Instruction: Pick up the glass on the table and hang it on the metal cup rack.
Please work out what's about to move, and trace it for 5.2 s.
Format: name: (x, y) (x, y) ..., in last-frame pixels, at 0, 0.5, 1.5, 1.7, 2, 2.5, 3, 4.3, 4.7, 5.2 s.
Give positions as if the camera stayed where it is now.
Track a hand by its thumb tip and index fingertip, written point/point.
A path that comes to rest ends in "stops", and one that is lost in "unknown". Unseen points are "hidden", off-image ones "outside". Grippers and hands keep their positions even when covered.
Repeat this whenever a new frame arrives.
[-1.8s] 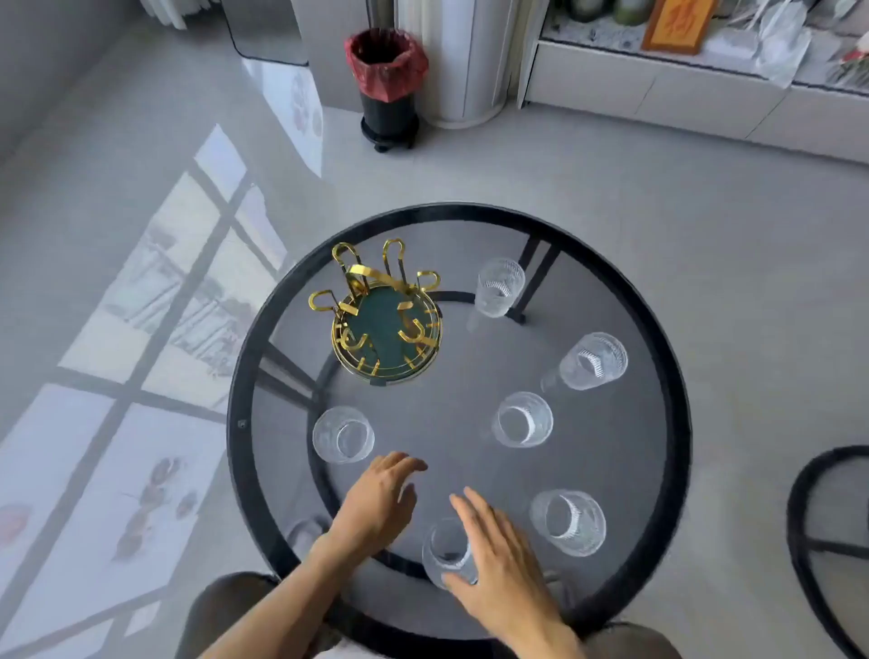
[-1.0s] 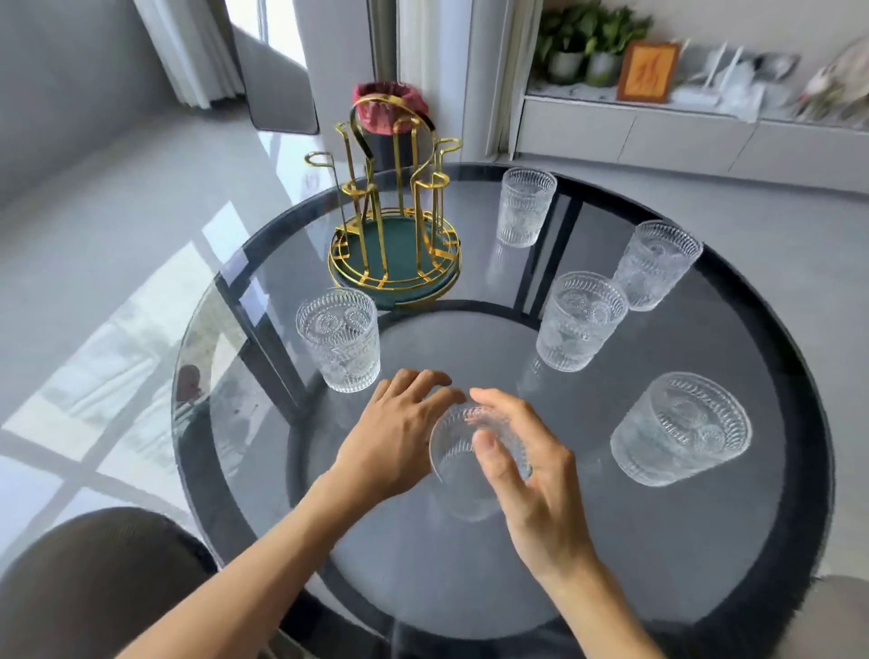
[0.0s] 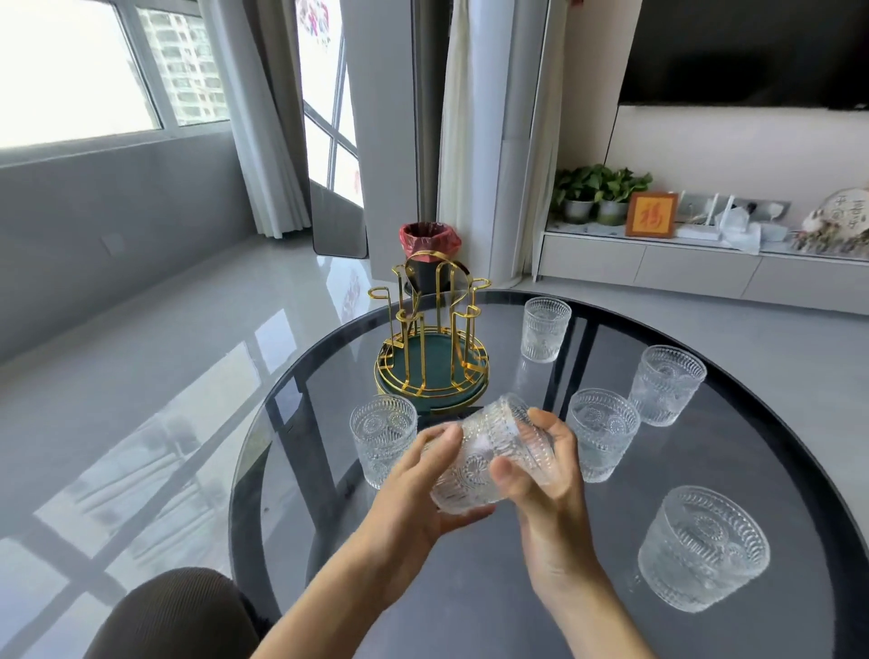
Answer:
clear ribbed glass: (489, 455) (397, 277) (405, 344) stops
clear ribbed glass: (384, 440) (384, 440) (384, 440) (384, 440) (392, 438) (479, 412) (469, 308) (466, 342) stops
clear ribbed glass: (599, 433) (599, 433) (599, 433) (599, 433) (599, 433) (599, 433) (599, 433) (589, 438) (499, 348) (346, 247)
left hand: (465, 436)/(479, 435) (427, 284)/(379, 237) (428, 347)/(404, 293) (415, 367)/(379, 322) (421, 442)/(375, 384) (481, 433)/(464, 360) (408, 286)/(445, 255) (503, 455)/(516, 380) (477, 356)/(462, 326) (347, 224)/(320, 209)
right hand: (487, 470)/(515, 414) (446, 556)/(461, 483) (451, 547)/(459, 502) (452, 545)/(460, 506) (452, 547)/(455, 514) (507, 390)/(483, 393) (450, 318)/(473, 266) (566, 442)/(592, 377) (511, 348)/(522, 315) (439, 266)/(451, 243)

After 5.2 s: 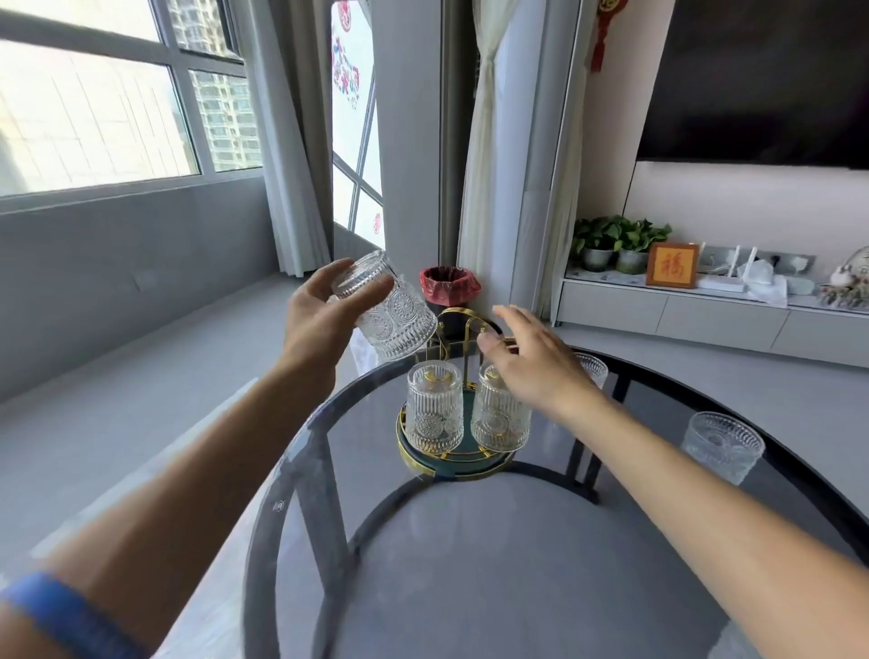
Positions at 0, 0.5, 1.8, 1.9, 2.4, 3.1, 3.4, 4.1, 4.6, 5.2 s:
clear ribbed glass: (386, 306) (393, 343) (401, 367) stops
clear ribbed glass: (733, 643) (733, 643) (733, 643) (733, 643) (654, 605) (560, 421) (586, 349) (524, 344) (516, 363) (516, 363)
left hand: (391, 285)/(361, 266) (410, 348)/(384, 306) (634, 545)/(626, 458) (640, 557)/(634, 469) (652, 650)/(648, 510) (547, 456)/(544, 378) (464, 332)/(479, 288) (448, 341)/(479, 316) (454, 356)/(477, 308) (589, 558)/(572, 491)
right hand: (480, 328)/(491, 303) (471, 324)/(470, 319) (663, 574)/(673, 509) (696, 637)/(703, 541) (629, 617)/(632, 512) (594, 407)/(549, 417) (608, 328)/(604, 329) (511, 347)/(511, 309) (527, 379)/(518, 325) (670, 527)/(691, 498)

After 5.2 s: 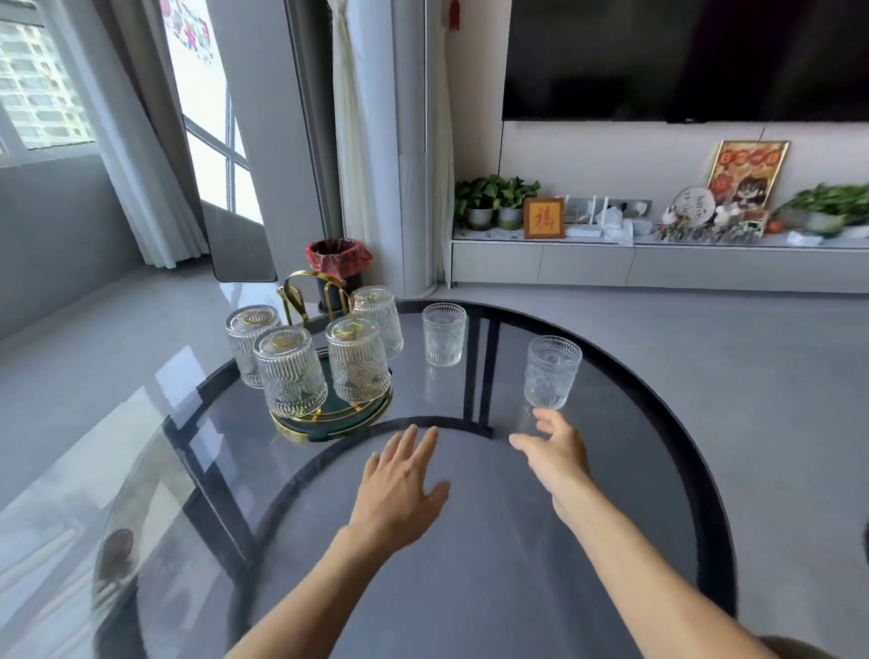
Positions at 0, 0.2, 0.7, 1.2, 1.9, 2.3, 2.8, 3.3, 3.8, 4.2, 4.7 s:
clear ribbed glass: (551, 371) (551, 371) (551, 371) (491, 416) (287, 317) (215, 273) (254, 253) (287, 297) (295, 309) (287, 301) (287, 301)
left hand: (447, 478)/(433, 426) (444, 484)/(428, 441) (447, 484)/(430, 438) (456, 490)/(419, 424) (258, 337)/(256, 315) (186, 273)/(184, 272) (262, 247)/(222, 218) (296, 296)/(280, 259) (285, 304)/(278, 265) (344, 347)/(354, 321) (418, 464)/(414, 427)
right hand: (513, 437)/(531, 410) (531, 415)/(575, 392) (525, 378)/(599, 365) (467, 422)/(486, 404) (347, 290)/(341, 301) (323, 278)/(317, 258) (333, 279)/(308, 265) (337, 281)/(309, 263) (339, 284)/(313, 259) (394, 324)/(393, 303) (489, 398)/(492, 371)

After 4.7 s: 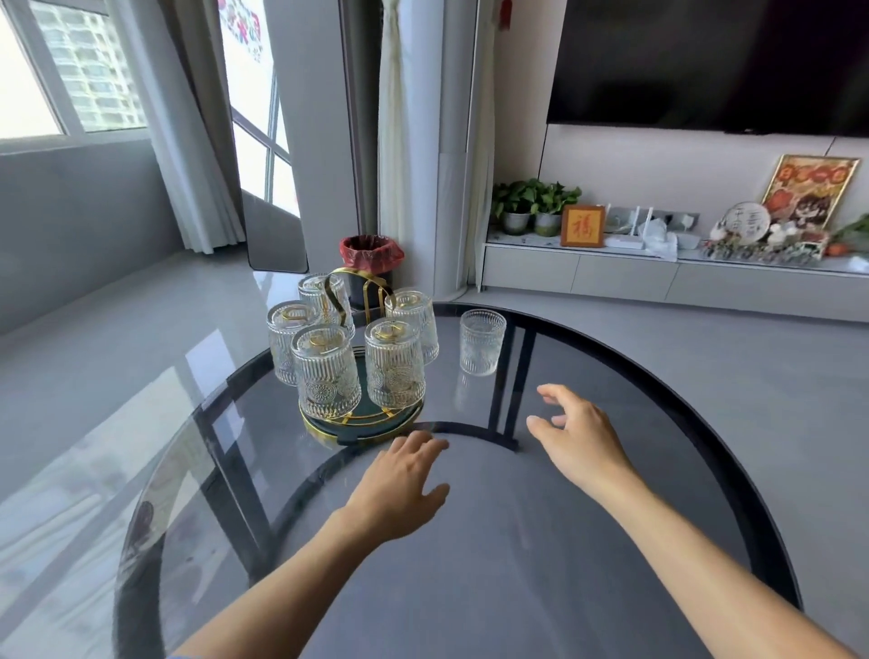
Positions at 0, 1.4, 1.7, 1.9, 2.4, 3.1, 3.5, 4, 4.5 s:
clear ribbed glass: (481, 341) (504, 309) (476, 251) (451, 261) (402, 239) (367, 302) (374, 301) stops
left hand: (450, 480)/(446, 439) (447, 468)/(461, 445) (383, 309)/(396, 279) (361, 299)/(350, 251) (362, 305)/(351, 262) (359, 303)/(352, 258) (341, 295)/(344, 264) (316, 312)/(300, 298) (356, 352)/(345, 317)
right hand: (531, 417)/(535, 387) (486, 322)/(515, 296) (463, 265)/(507, 242) (441, 260)/(483, 241) (382, 235)/(425, 207) (362, 301)/(373, 279) (379, 292)/(391, 290) (394, 316)/(412, 302) (353, 351)/(367, 328)

